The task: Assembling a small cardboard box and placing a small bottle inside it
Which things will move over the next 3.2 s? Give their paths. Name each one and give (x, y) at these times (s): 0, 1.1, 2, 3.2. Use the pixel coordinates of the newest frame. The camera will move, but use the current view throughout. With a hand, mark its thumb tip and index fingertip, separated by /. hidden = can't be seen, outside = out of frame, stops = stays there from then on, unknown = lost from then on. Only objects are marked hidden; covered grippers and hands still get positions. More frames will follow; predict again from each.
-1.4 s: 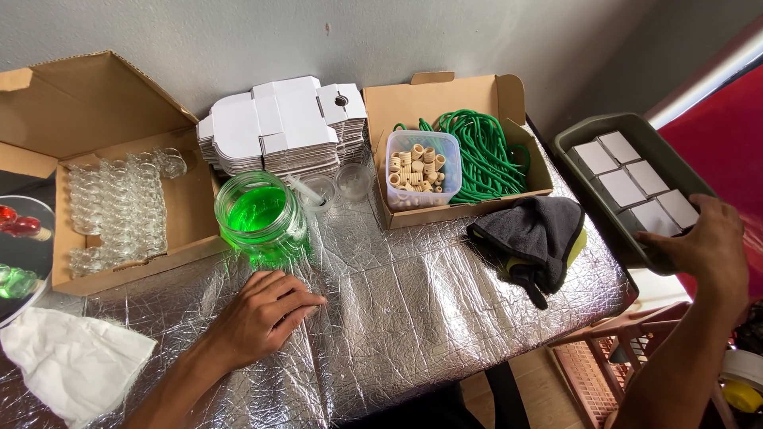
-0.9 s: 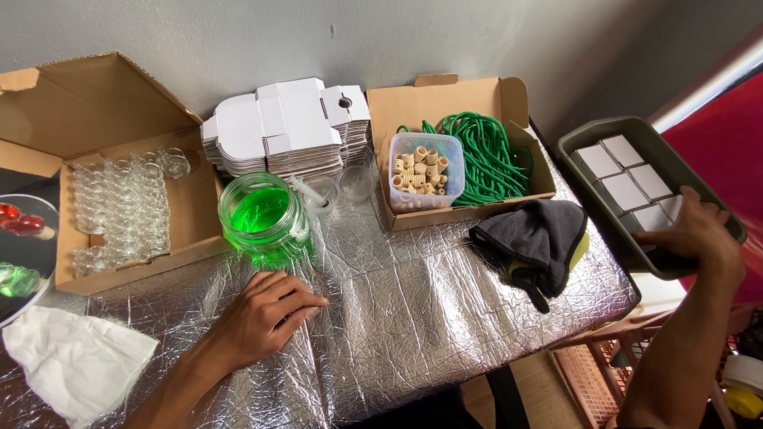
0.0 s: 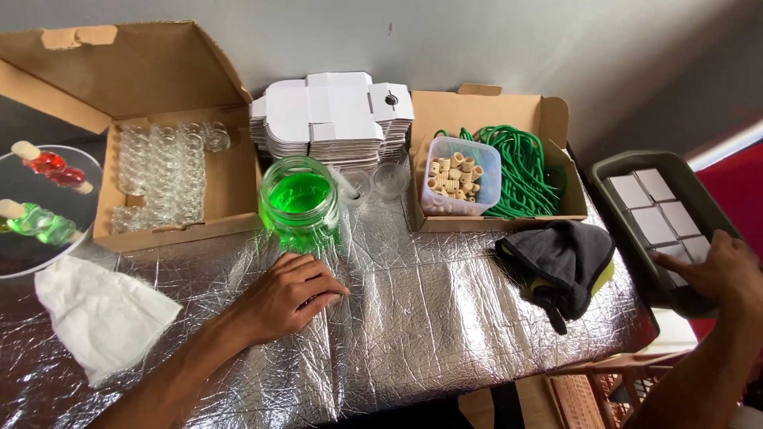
right hand: (654, 253)/(714, 243) (430, 167)/(426, 129) (397, 185)/(397, 163) (338, 162)/(330, 161)

